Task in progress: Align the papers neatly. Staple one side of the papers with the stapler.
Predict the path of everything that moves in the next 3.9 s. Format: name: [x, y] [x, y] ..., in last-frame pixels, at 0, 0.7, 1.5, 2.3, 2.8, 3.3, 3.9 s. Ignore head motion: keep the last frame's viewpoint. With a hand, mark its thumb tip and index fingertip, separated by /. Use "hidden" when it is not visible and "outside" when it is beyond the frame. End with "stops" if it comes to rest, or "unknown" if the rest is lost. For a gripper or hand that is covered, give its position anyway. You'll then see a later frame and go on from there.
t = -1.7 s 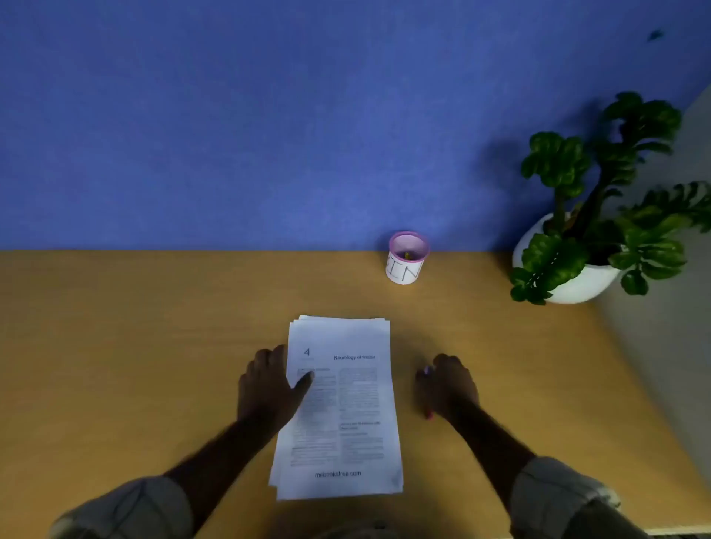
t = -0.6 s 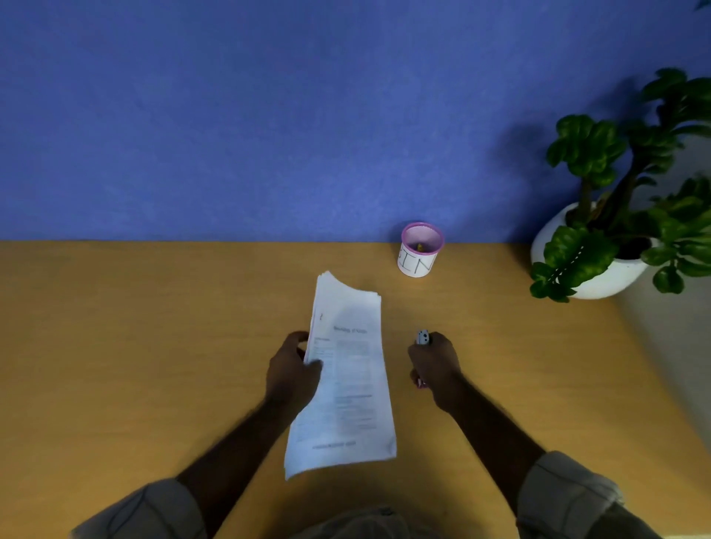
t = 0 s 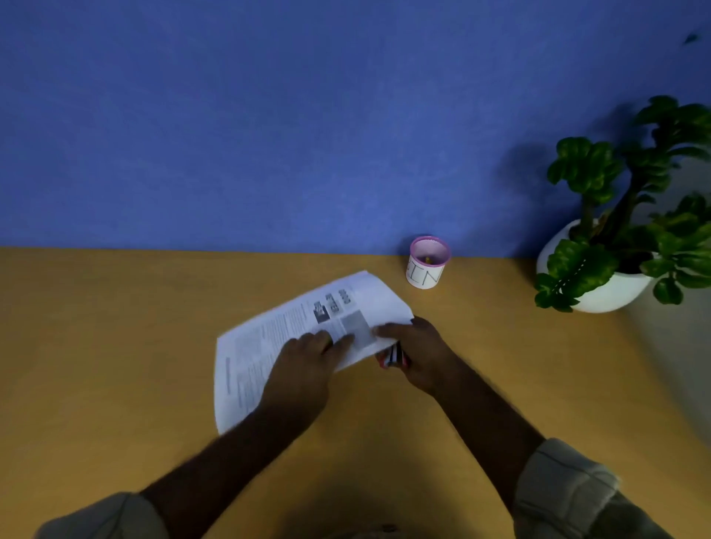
stack of printed papers: [300, 342] [311, 385] [331, 405] [329, 394] stops
small pink and silver stapler: [392, 356] [431, 412] [445, 389] [445, 394] [432, 395] [425, 388] [422, 384]
left hand: [323, 367]/[346, 346] [357, 420]/[360, 391] [414, 384]/[413, 360] [411, 388]/[421, 366] [412, 384]/[417, 362] stops
right hand: [374, 337]/[373, 333] [430, 395]/[421, 406] [440, 386]/[433, 383] [441, 380]/[431, 376] [430, 396]/[427, 383] [421, 388]/[420, 382] [419, 389]/[421, 375]

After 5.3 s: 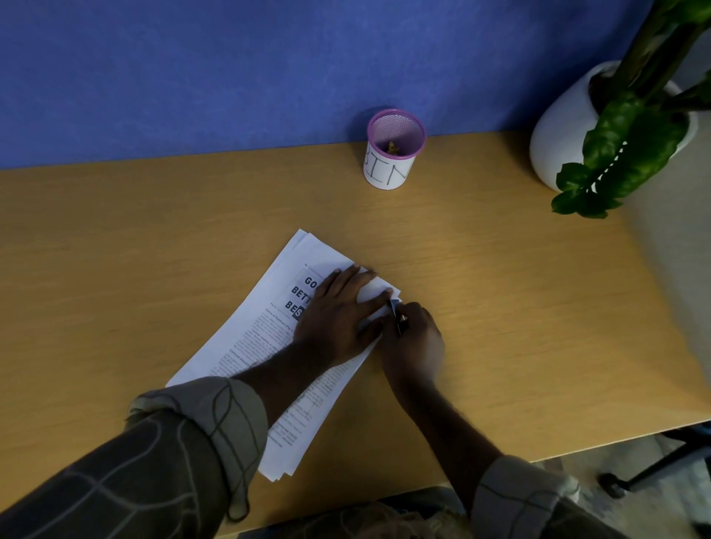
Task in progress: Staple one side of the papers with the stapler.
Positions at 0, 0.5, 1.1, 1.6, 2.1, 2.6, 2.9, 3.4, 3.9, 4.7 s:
small pink and silver stapler: [398, 318] [413, 311] [394, 320] [395, 312] [397, 319] stops
right hand: [395, 310]/[393, 312] [411, 299]/[410, 310] [392, 317]/[390, 312] [393, 316]/[391, 307] [396, 305]/[392, 312] [402, 306]/[402, 310] [408, 306]/[407, 311] [401, 312]/[398, 313] [410, 307]/[408, 311] [393, 325]/[394, 310]

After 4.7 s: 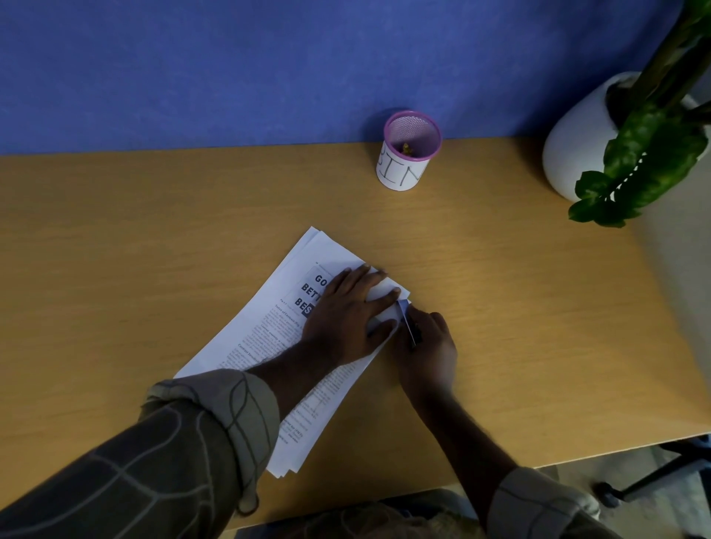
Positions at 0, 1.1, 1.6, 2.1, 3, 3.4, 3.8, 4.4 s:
right hand: [402, 326]/[403, 310] [401, 320]/[402, 310] [403, 320]/[400, 305] [398, 325]/[398, 305] [401, 325]/[402, 310] [399, 321]/[401, 302] [398, 317]/[395, 301] [398, 321]/[399, 296]

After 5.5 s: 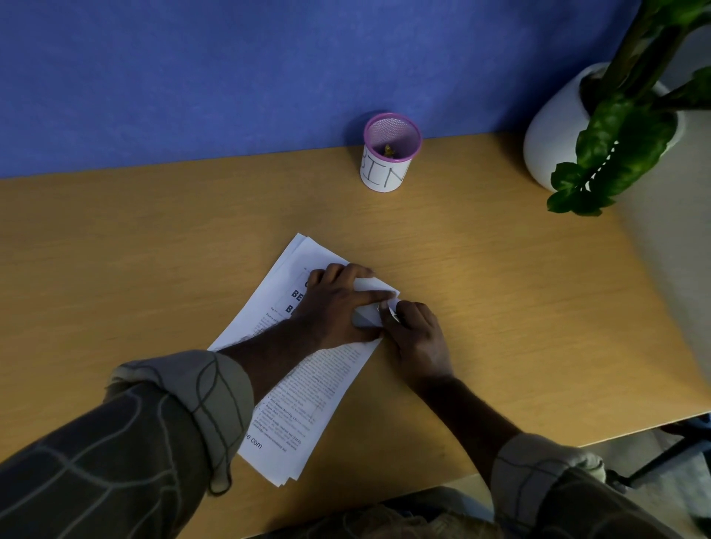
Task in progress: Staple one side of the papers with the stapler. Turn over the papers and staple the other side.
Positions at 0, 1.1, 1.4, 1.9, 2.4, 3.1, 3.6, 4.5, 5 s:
stack of printed papers: [282, 353] [282, 353] [286, 354] [294, 357] [295, 269] [311, 328] [291, 343] [275, 331] [271, 330]
small pink and silver stapler: [394, 316] [429, 308] hidden hidden hidden hidden [447, 321] [428, 291] [406, 310]
left hand: [383, 330]/[389, 288] [367, 318]/[352, 271] [309, 319]/[271, 269] [299, 314]/[269, 292] [283, 231]/[283, 239] [313, 390]/[342, 372] [331, 337]/[329, 305] [370, 318]/[360, 270] [363, 302]/[351, 282]
right hand: [389, 322]/[390, 306] [426, 305]/[431, 288] [393, 300]/[398, 277] [381, 303]/[393, 280] [393, 200]/[356, 230] [381, 303]/[379, 293] [368, 299]/[379, 279] [420, 284]/[412, 294] [395, 299]/[394, 294]

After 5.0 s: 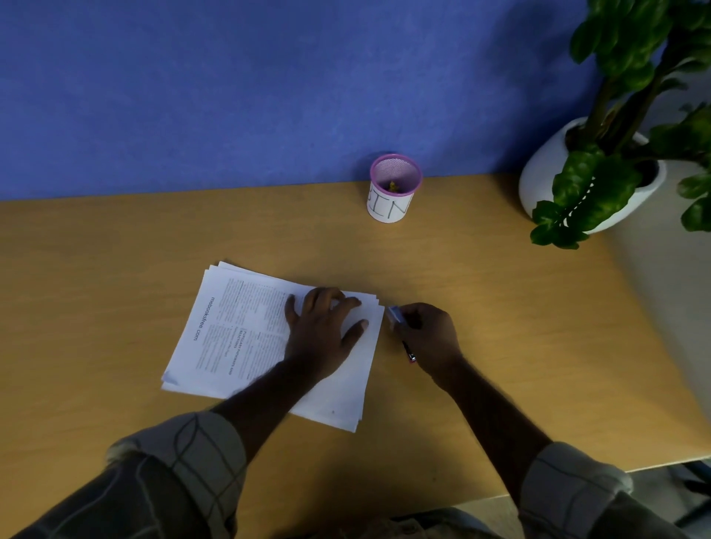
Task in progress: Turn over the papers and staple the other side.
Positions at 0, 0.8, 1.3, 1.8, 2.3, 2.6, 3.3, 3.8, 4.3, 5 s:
small pink and silver stapler: [402, 331] [380, 313] [378, 313] [384, 308] [390, 303] [396, 305] [389, 312] [389, 307] [389, 307] [384, 312]
right hand: [392, 321]/[392, 316] [378, 310]/[378, 308] [375, 313]/[377, 310] [378, 301]/[377, 309] [383, 300]/[383, 298] [390, 303]/[388, 292] [379, 311]/[376, 301] [378, 307]/[376, 297] [375, 309]/[376, 305] [379, 311]/[379, 302]

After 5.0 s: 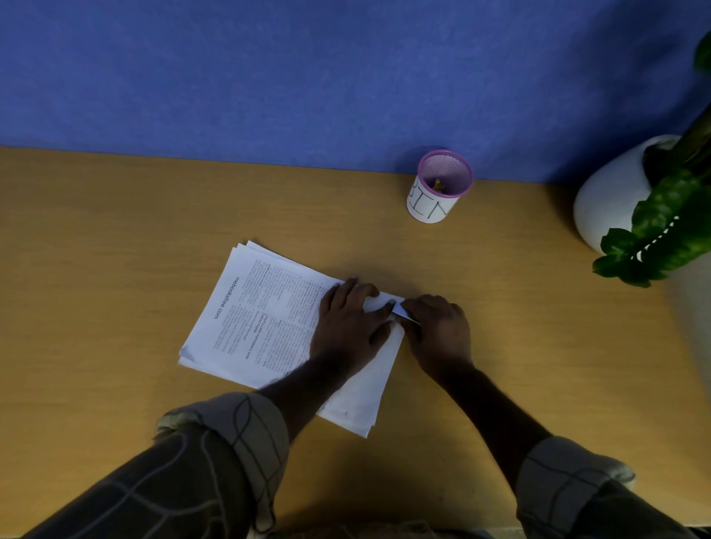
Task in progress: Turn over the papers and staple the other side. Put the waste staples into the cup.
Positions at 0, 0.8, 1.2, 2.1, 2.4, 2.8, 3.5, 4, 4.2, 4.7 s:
stack of printed papers: [295, 336] [295, 336] [295, 336] [295, 336] [295, 336] [291, 342] [323, 366] [323, 343] [314, 335] [314, 332]
small pink and silver stapler: [409, 316] [401, 321] [425, 321] [460, 332] stops
tiny metal staple: hidden hidden hidden hidden hidden hidden [403, 291] [470, 181] [465, 160] [468, 156]
left hand: [387, 321]/[387, 304] [388, 322]/[388, 302] [387, 322]/[386, 302] [381, 335]/[378, 298] [381, 337]/[378, 298] [383, 303]/[375, 278] [384, 282]/[379, 293] [300, 237]/[311, 254] [287, 237]/[295, 254] [284, 232]/[293, 249]
right hand: [406, 316]/[407, 306] [409, 323]/[403, 310] [423, 324]/[421, 310] [391, 303]/[398, 310] [391, 303]/[395, 304] [394, 307]/[392, 303] [410, 293]/[405, 289] [472, 187]/[467, 183] [472, 164]/[467, 163] [467, 163]/[464, 158]

